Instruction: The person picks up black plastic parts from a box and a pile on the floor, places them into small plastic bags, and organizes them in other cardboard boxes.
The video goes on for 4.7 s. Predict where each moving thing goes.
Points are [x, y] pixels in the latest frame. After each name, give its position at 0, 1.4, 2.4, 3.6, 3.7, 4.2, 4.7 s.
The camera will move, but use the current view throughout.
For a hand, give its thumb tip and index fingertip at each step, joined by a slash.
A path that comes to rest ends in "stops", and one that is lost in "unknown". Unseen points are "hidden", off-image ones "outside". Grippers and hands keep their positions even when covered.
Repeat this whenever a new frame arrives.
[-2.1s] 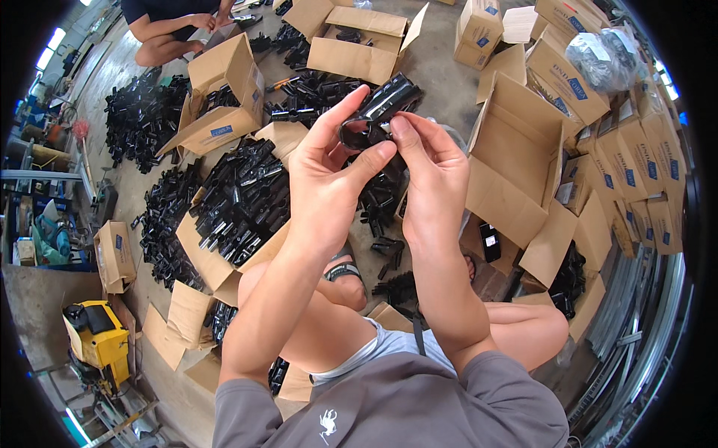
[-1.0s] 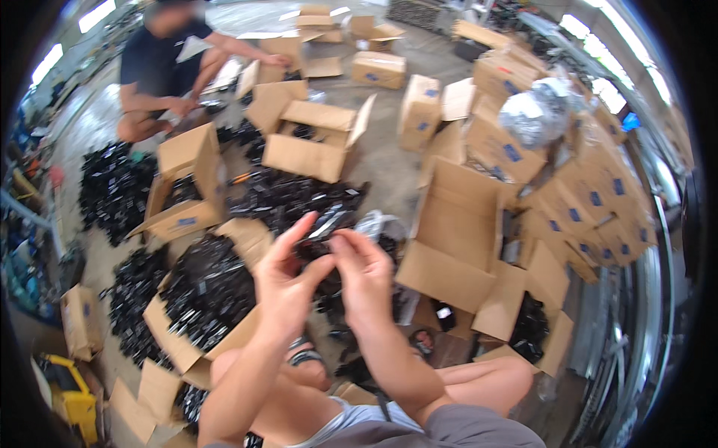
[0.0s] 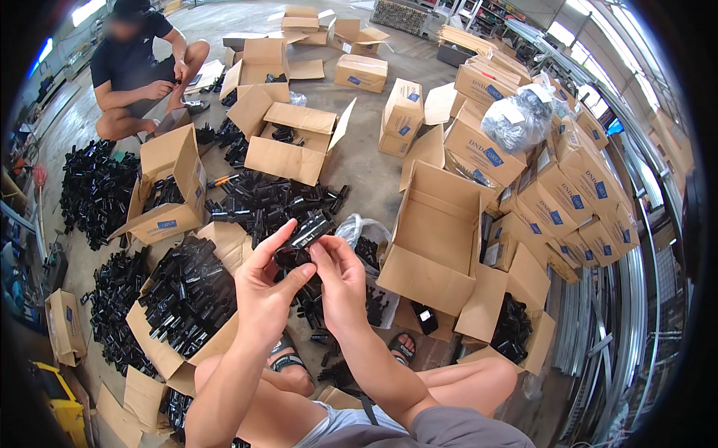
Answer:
black pipe joint clamp: [303, 241] [314, 246] [290, 271] [292, 283] [291, 285] [295, 285] [302, 268]
left hand: [312, 270]/[292, 221] [295, 269]/[297, 219] [284, 284]/[288, 225] [287, 293]/[292, 232] [287, 293]/[291, 231] [291, 294]/[295, 230] [305, 283]/[294, 248]
right hand: [317, 248]/[313, 238] [359, 254]/[358, 250] [375, 249]/[372, 238] [296, 282]/[296, 277] [294, 282]/[296, 278] [298, 281]/[300, 280] [312, 288]/[307, 271]

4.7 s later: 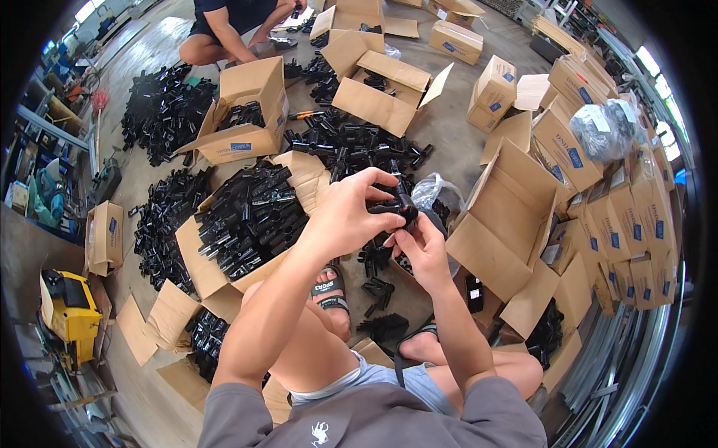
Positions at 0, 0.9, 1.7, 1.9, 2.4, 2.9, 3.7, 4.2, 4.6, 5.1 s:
black pipe joint clamp: [395, 206] [416, 197] [429, 207] [430, 211] [436, 211] [441, 216] [451, 218] [442, 206] [421, 197] [416, 197]
left hand: [398, 220]/[393, 184] [397, 202]/[400, 192] [409, 216]/[411, 191] [415, 222]/[420, 191] [419, 226]/[425, 196] [428, 233]/[430, 197] [435, 235]/[433, 201] [435, 235]/[421, 202] [405, 209]/[411, 203] [408, 214]/[414, 210]
right hand: [400, 229]/[395, 212] [423, 212]/[418, 204] [451, 222]/[453, 194] [466, 231]/[462, 193] [467, 234]/[470, 192] [482, 235]/[471, 196] [498, 245]/[472, 189] [459, 207]/[462, 190] [460, 215]/[462, 198] [417, 276]/[420, 273]

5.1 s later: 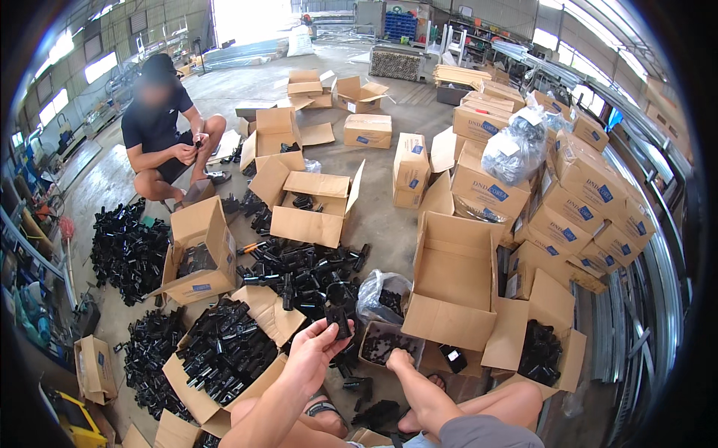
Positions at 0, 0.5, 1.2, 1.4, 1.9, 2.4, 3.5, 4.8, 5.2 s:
black pipe joint clamp: [339, 309] [334, 307] [326, 313] [320, 308] [321, 297] [310, 288] [318, 292] [328, 292] [330, 292]
small metal nut: hidden hidden hidden [389, 347] [344, 304] [316, 301] [320, 302] [331, 303] [331, 304]
left hand: [335, 325]/[341, 320] [335, 323]/[337, 314] [327, 323]/[330, 315] [322, 320]/[325, 312] [324, 319]/[319, 307] [315, 315]/[303, 307] [321, 317]/[306, 307] [329, 320]/[311, 312] [330, 318]/[312, 309]
right hand: [391, 362]/[394, 358] [393, 348]/[393, 347] [386, 349]/[391, 347] [387, 346]/[393, 343] [351, 310]/[350, 301] [317, 305]/[319, 298] [321, 308]/[325, 302] [332, 307]/[332, 303] [333, 307]/[331, 300]

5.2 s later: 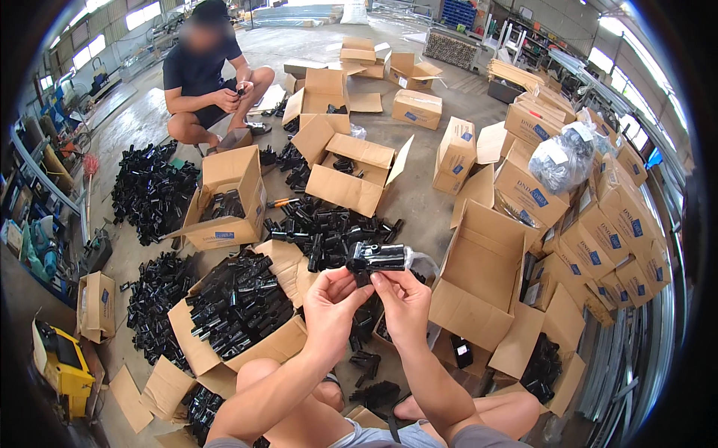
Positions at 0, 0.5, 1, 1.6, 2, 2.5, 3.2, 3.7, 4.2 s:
black pipe joint clamp: [376, 260] [375, 260] [383, 255] [375, 258] [378, 260] [393, 260] [368, 253] [364, 257] [359, 262]
small metal nut: [374, 272] [372, 272] hidden hidden hidden hidden [379, 266] [366, 268] [394, 288]
right hand: [375, 276]/[374, 269] [372, 274]/[375, 269] [382, 275]/[384, 272] [376, 274]/[377, 269] [374, 274]/[376, 269] [382, 275]/[381, 270] [378, 278]/[383, 266] [366, 274]/[373, 269] [392, 295]/[397, 288]

